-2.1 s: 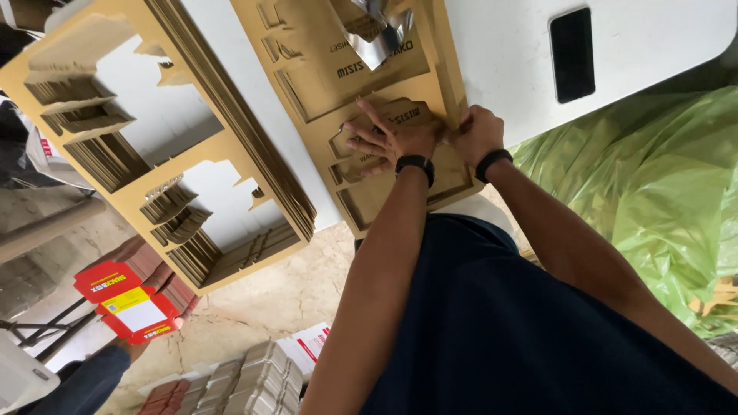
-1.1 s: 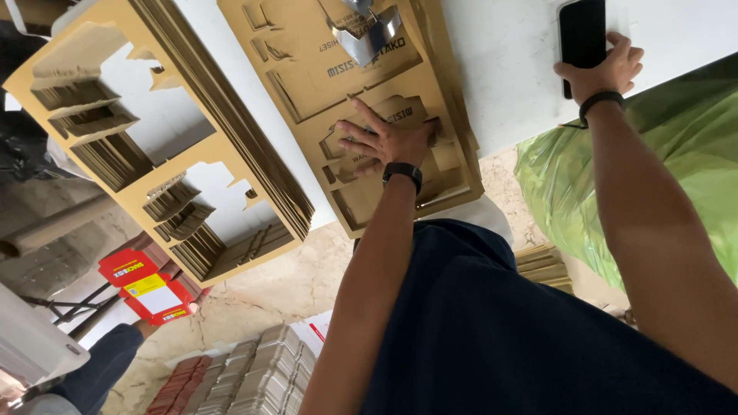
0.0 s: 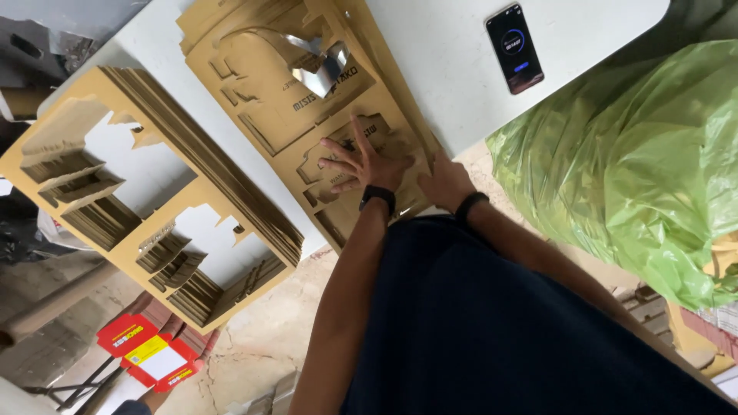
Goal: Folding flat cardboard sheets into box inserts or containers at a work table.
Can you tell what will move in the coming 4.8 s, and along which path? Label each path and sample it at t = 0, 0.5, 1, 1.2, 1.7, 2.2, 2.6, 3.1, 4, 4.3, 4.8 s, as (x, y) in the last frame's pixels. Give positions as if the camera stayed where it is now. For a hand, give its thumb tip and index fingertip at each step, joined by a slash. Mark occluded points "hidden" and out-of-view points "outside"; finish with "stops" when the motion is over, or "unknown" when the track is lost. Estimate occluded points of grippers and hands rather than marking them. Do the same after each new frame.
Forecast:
left hand: (406, 149)/(346, 115) (387, 157)/(344, 111) (391, 150)/(341, 102) (390, 146)/(336, 110) (379, 160)/(331, 117) (366, 124)/(312, 129) (371, 123)/(309, 133) (349, 148)/(293, 147) (297, 172)/(265, 155) (290, 169)/(263, 156) (307, 167)/(279, 156)
right hand: (420, 170)/(433, 155) (398, 144)/(412, 149) (405, 126)/(406, 144) (404, 123)/(406, 139) (395, 119)/(413, 117) (378, 113)/(394, 123) (387, 104)/(393, 119) (381, 96)/(391, 117) (382, 101)/(391, 122) (388, 93)/(392, 114) (380, 100)/(389, 113)

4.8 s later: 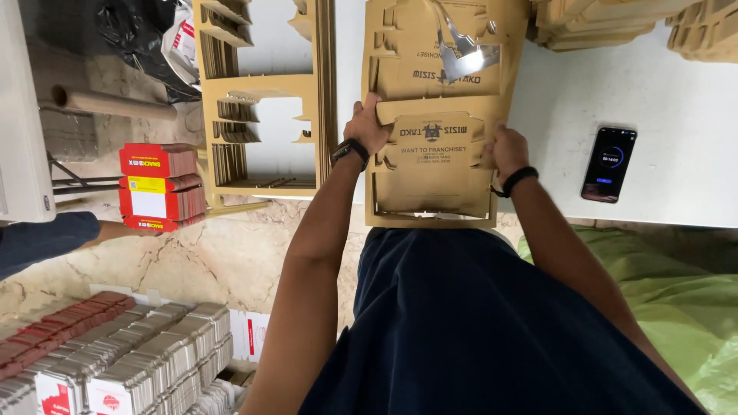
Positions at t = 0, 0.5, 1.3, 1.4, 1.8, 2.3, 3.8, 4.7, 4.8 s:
brown cardboard cut-out frame: (436, 106) (433, 108) (462, 52) (466, 14) (461, 39) (337, 45) (278, 85) stops
left hand: (394, 128)/(381, 105) (392, 128)/(382, 101) (409, 72)/(387, 38) (400, 47)/(384, 2) (377, 89)/(343, 47) (250, 108)/(214, 68) (229, 105)/(233, 87) (227, 103)/(223, 77) (226, 104)/(224, 79)
right hand: (489, 118)/(485, 134) (407, 165)/(417, 149) (510, 75)/(523, 47) (527, 47)/(549, 4) (542, 65)/(568, 4) (410, 74)/(421, 14) (301, 105)/(307, 80) (306, 15)/(304, 12) (305, 13)/(303, 11)

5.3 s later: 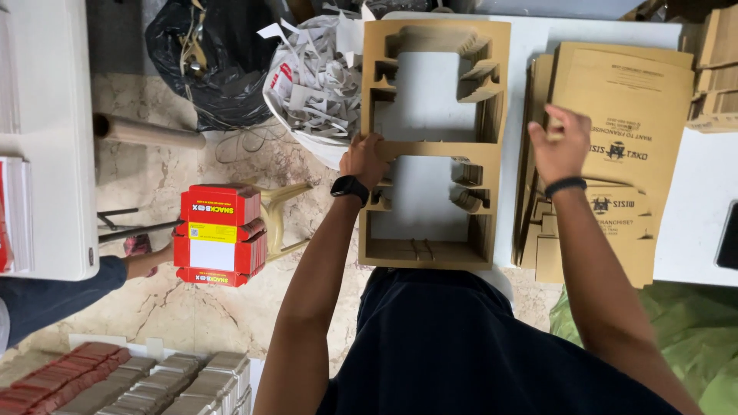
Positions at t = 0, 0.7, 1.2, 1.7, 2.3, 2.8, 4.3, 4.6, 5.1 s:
bunch of printed brown box blanks: (600, 228) (585, 233) (593, 232) (594, 228) (564, 220) (568, 229) (615, 226) (648, 257) outside
left hand: (385, 170)/(384, 143) (481, 227)/(469, 181) (513, 244)/(510, 207) (576, 257)/(542, 231) (566, 251)/(534, 234) (569, 247)/(527, 237) (663, 260)/(643, 249) outside (667, 246)/(648, 218)
right hand: (531, 128)/(544, 109) (582, 268)/(585, 269) (616, 265)/(607, 267) (606, 269)/(591, 272) (623, 260)/(647, 248) (645, 253)/(652, 251) (680, 256)/(705, 234) outside outside

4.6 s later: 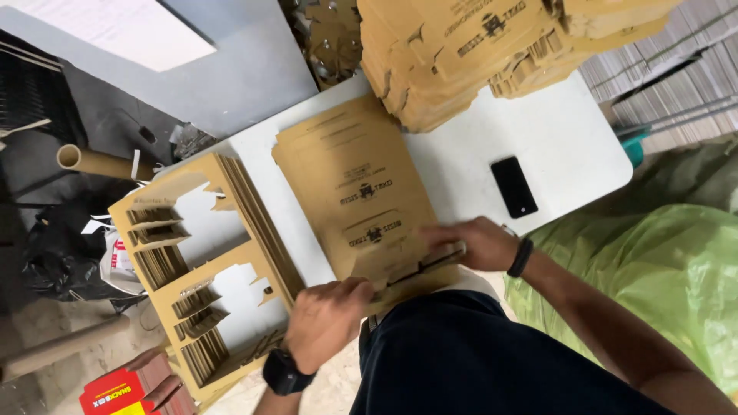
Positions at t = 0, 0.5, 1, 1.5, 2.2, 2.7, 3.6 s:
bunch of printed brown box blanks: (406, 263) (443, 36) (451, 33) (451, 33) (451, 33) (451, 33) hidden
printed brown box blank: hidden (387, 253) (387, 253) (387, 253) (386, 247) (394, 247) (458, 8)
left hand: (339, 291)/(359, 295) (369, 265)/(337, 254) (396, 310)/(349, 293) (372, 304)/(343, 291) (351, 296)/(349, 293) (354, 295)/(351, 292) (350, 292)/(344, 293)
right hand: (466, 254)/(427, 217) (500, 75)/(495, 61) (498, 56)/(493, 86) (434, 246)/(446, 224) (384, 253)/(372, 207) (397, 214)/(392, 203) (514, 48)/(512, 79)

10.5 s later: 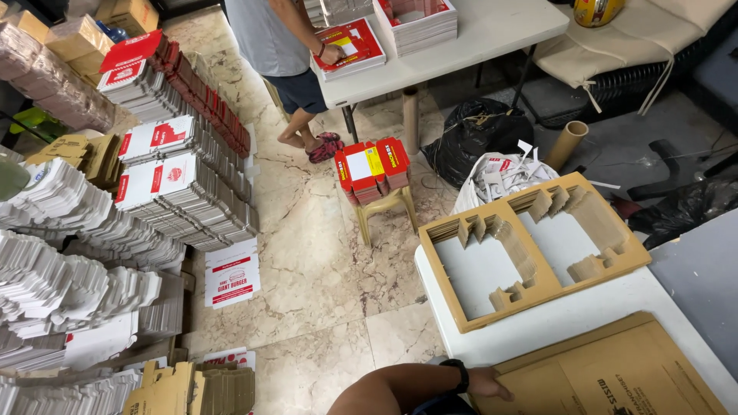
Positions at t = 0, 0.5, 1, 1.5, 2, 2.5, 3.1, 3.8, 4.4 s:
stack of printed brown cardboard sheets: (611, 386) (611, 386) (611, 386) (611, 386) (677, 406) (709, 410) (722, 401) (714, 388) outside
left hand: (517, 399)/(514, 385) (513, 402)/(500, 384) (512, 402)/(503, 386) outside/(507, 399) outside/(493, 385) outside/(498, 398) (498, 411)/(497, 386) outside/(491, 401) (548, 402)/(510, 391)

